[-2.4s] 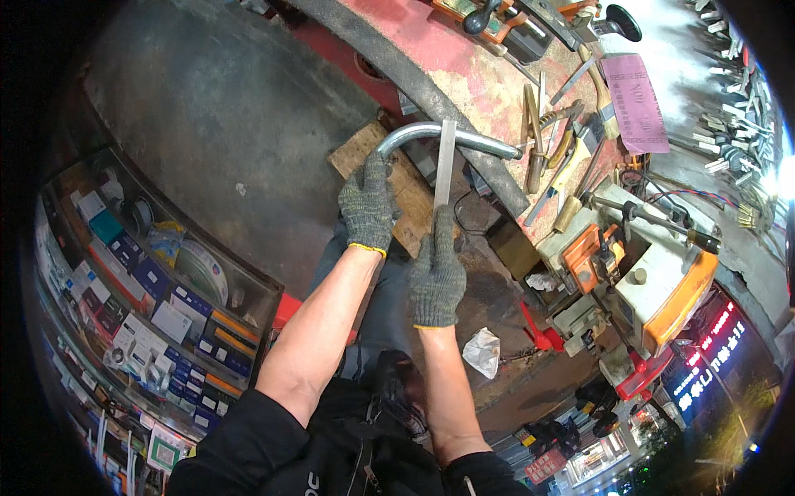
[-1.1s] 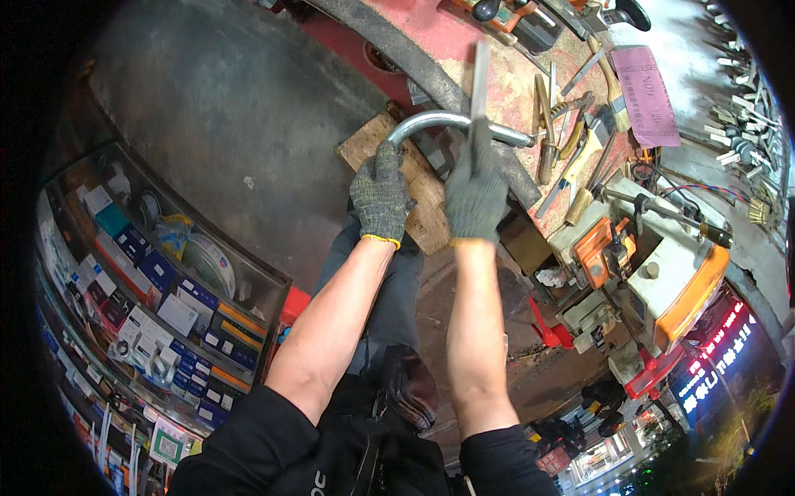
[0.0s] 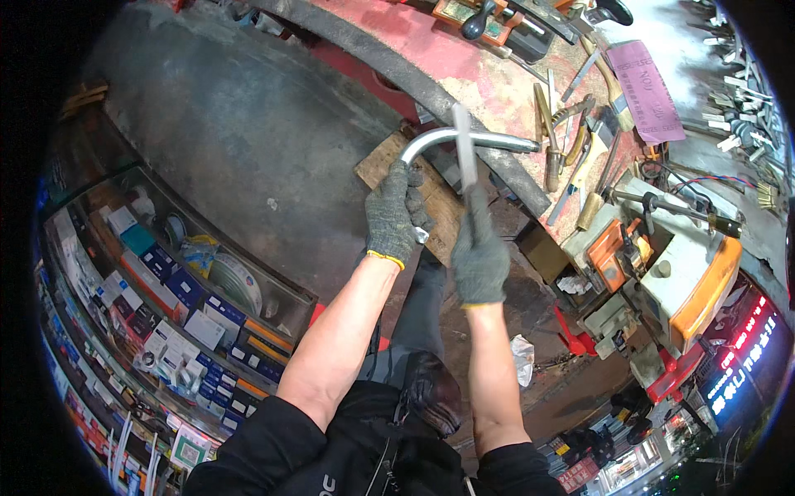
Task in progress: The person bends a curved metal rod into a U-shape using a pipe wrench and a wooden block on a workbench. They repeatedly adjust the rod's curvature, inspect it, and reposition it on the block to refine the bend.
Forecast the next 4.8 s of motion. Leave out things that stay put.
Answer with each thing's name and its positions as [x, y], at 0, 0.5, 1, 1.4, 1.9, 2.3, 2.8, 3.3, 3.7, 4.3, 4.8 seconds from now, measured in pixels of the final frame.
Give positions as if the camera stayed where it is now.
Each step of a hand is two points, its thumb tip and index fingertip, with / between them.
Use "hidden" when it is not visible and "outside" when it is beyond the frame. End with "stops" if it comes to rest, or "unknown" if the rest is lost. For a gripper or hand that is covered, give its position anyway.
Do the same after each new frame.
curved chrome tube: [437, 135] [437, 138] [442, 137] [437, 137] [438, 136] [457, 134] [578, 68] [633, 81] [657, 98] [644, 89] [638, 84]
flat file with yellow and black handle: [466, 155] [484, 121] [467, 144] [453, 158] [461, 146] [530, 165] [602, 187] [637, 185] [651, 185] [666, 188] [672, 195]
left hand: [399, 163]/[417, 180] [400, 169]/[416, 183] [401, 168]/[416, 182] [396, 168]/[413, 181] [396, 166]/[413, 180] [401, 166]/[413, 181] [474, 109]/[497, 143] [575, 109]/[586, 151] [627, 117]/[626, 151] [604, 77]/[619, 121] [595, 66]/[617, 85]
right hand: [467, 205]/[479, 173] [472, 203]/[484, 176] [458, 206]/[476, 173] [452, 210]/[465, 176] [456, 215]/[465, 187] [517, 214]/[530, 194] [576, 241]/[568, 237] [619, 238]/[611, 231] [627, 247]/[648, 207] [644, 246]/[661, 214] [649, 254]/[662, 222]

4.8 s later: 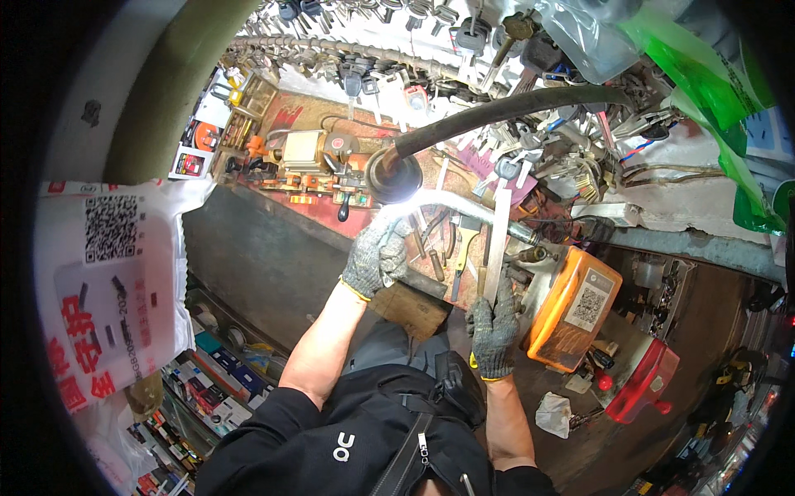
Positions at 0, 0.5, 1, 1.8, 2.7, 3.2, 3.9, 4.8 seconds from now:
curved chrome tube: [426, 197] [347, 221] [331, 251] [350, 260] [407, 204] [417, 195] [414, 194] [414, 207]
flat file with yellow and black handle: [497, 250] [467, 260] [462, 225] [462, 237] [468, 222] [467, 210] stops
left hand: [385, 213]/[405, 213] [304, 255]/[324, 263] [286, 286]/[312, 294] [296, 281]/[334, 295] [347, 206]/[368, 217] [370, 207]/[375, 214] [368, 206]/[376, 207] [344, 215]/[361, 218]
right hand: [481, 303]/[497, 274] [462, 291]/[475, 265] [462, 258]/[469, 240] [452, 279]/[441, 268] [488, 253]/[480, 240] [486, 224]/[476, 217] [486, 225]/[480, 213] [476, 234]/[469, 220]

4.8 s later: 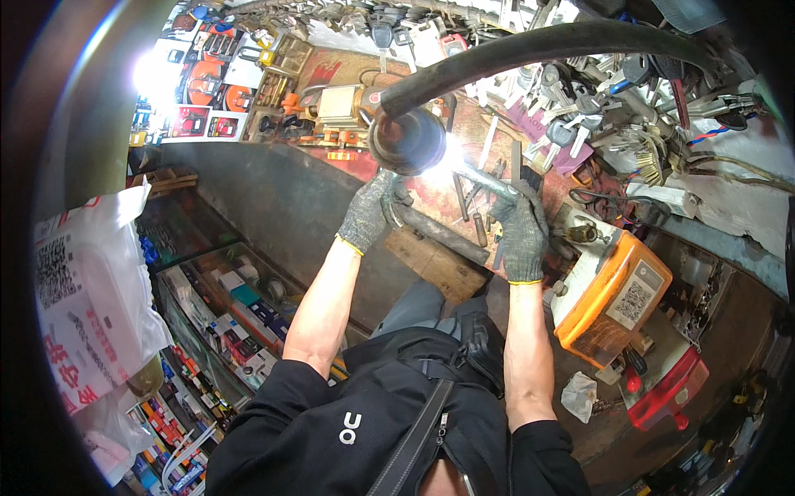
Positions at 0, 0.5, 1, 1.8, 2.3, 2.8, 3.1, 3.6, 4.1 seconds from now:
curved chrome tube: [457, 167] [430, 170] [410, 201] [402, 215] [376, 223] [390, 228] [391, 232] [393, 250] [392, 264]
flat file with yellow and black handle: [517, 171] [515, 174] [511, 190] [505, 203] [513, 197] [513, 200] [438, 261] [427, 255] [398, 268]
left hand: [381, 173]/[400, 177] [380, 190]/[400, 190] [371, 252]/[389, 232] [359, 261]/[380, 250] [345, 250]/[364, 254] [361, 248]/[378, 254] [363, 255]/[382, 261] [376, 282]/[388, 286] [378, 296]/[393, 296]
right hand: [523, 202]/[517, 185] [527, 204]/[517, 189] [516, 215]/[503, 203] [512, 233]/[499, 223] [504, 239]/[520, 221] [501, 234]/[504, 229] [448, 291]/[453, 269] [439, 295]/[443, 276] [431, 302]/[428, 281]

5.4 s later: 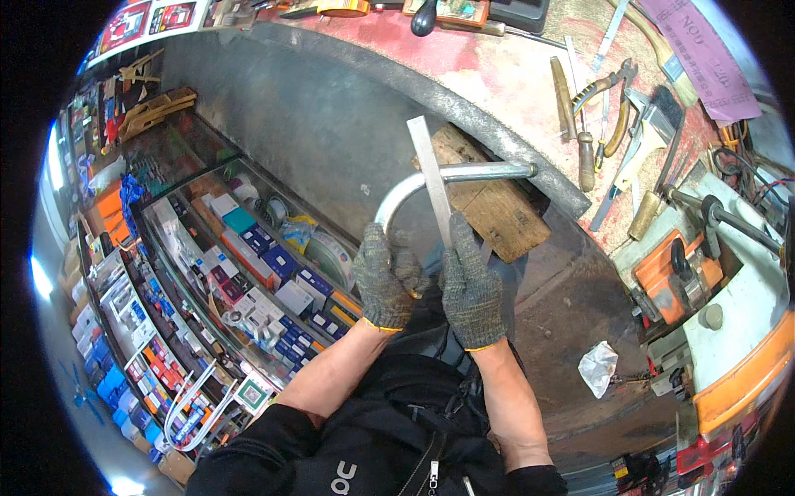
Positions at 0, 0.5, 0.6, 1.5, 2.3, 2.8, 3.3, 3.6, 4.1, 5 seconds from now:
curved chrome tube: [407, 186] [416, 171] [418, 169] [419, 119] [412, 142] [411, 154] [411, 157] [408, 155] [393, 165] [534, 317]
flat file with yellow and black handle: [436, 188] [522, 180] [472, 182] [658, 130] stops
short brass rod: [563, 98] [563, 98] [563, 98] [563, 98] [551, 125] [542, 168] [526, 169] [524, 162] [441, 146] hidden
left hand: [372, 227]/[399, 239] [363, 215]/[398, 228] [363, 214]/[395, 225] [336, 167]/[377, 196] [359, 178]/[386, 194] [369, 192]/[392, 201] [371, 200]/[394, 207] [371, 196]/[393, 201] [370, 191]/[396, 205] [486, 299]/[483, 303]
right hand: [477, 244]/[483, 212] [490, 239]/[506, 206] [475, 245]/[481, 213] [629, 181]/[657, 164] [570, 151]/[582, 142] [519, 165]/[524, 162] [504, 152]/[485, 171] [489, 142]/[473, 162] [418, 132]/[433, 150] [550, 396]/[551, 377]

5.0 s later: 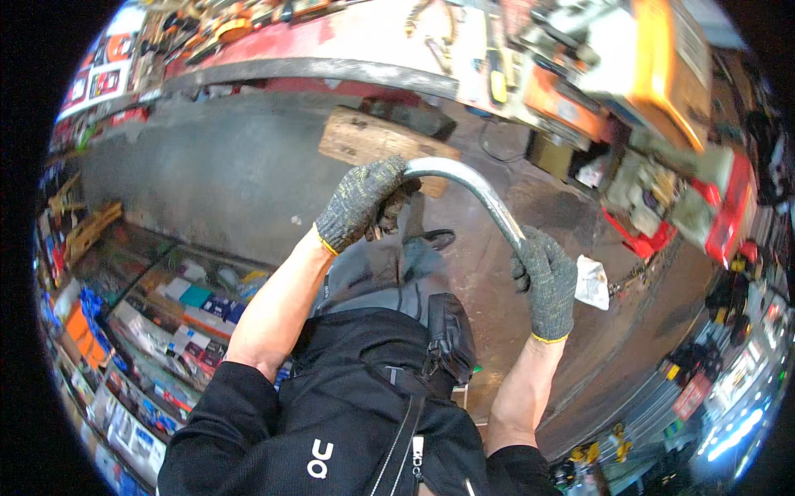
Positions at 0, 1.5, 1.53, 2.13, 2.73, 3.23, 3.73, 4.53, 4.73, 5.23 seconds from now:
curved chrome tube: [457, 171] [656, 374] [657, 372] [595, 355] [651, 315] [653, 292] [669, 280] [661, 265] [665, 260] [695, 271]
hook-shaped chrome faucet spout: hidden hidden hidden hidden hidden hidden [723, 209] [696, 165] [711, 174] [746, 236]
left hand: [403, 170]/[409, 189] [640, 411]/[643, 405] [640, 409]/[642, 404] [592, 256]/[582, 246] [686, 268]/[679, 262] [655, 269]/[650, 271] [695, 263]/[688, 258] [673, 168]/[665, 163] [688, 173]/[683, 169] [725, 228]/[729, 221]
right hand: [526, 243]/[518, 232] [618, 417]/[620, 400] [618, 415]/[620, 399] [595, 367]/[590, 366] [648, 328]/[646, 330] [652, 306]/[652, 307] [674, 294]/[673, 293] [676, 274]/[673, 274] [678, 271]/[676, 270] [723, 243]/[721, 241]

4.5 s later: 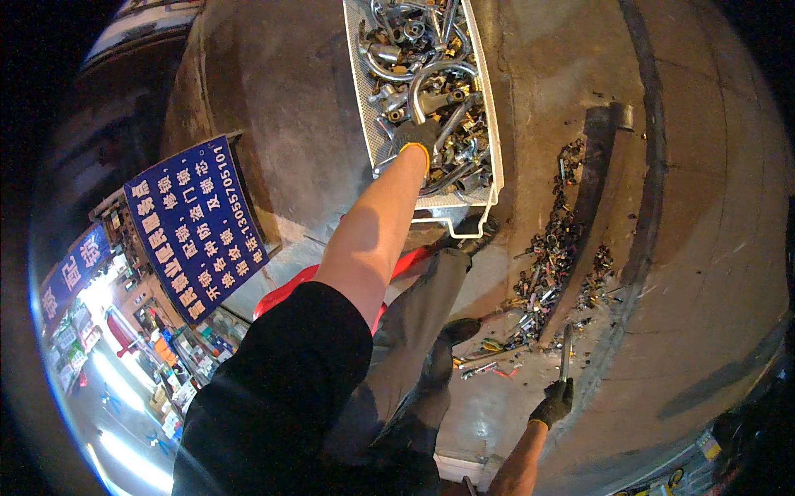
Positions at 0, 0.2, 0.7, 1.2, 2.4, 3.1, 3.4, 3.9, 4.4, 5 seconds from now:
curved chrome tube: [568, 341] [575, 333] [503, 428] outside hidden hidden hidden hidden hidden hidden
hook-shaped chrome faucet spout: [422, 74] [412, 60] outside outside [210, 475] [179, 427] [169, 414] [165, 383] [154, 352] [150, 291]
left hand: [437, 123]/[419, 126] [422, 120]/[411, 121] [331, 381]/[302, 361] outside/[235, 487] [234, 481]/[235, 469] [199, 432]/[201, 424] [187, 417]/[189, 409] [178, 383]/[182, 379] [167, 348]/[171, 345] [160, 294]/[163, 294]
right hand: [565, 381]/[570, 375] [573, 376]/[579, 369] [505, 437]/[504, 418] outside [200, 456]/[198, 447] [177, 404]/[178, 400] [166, 391]/[168, 393] [174, 369]/[174, 367] [158, 323]/[159, 317] [146, 271]/[142, 264]

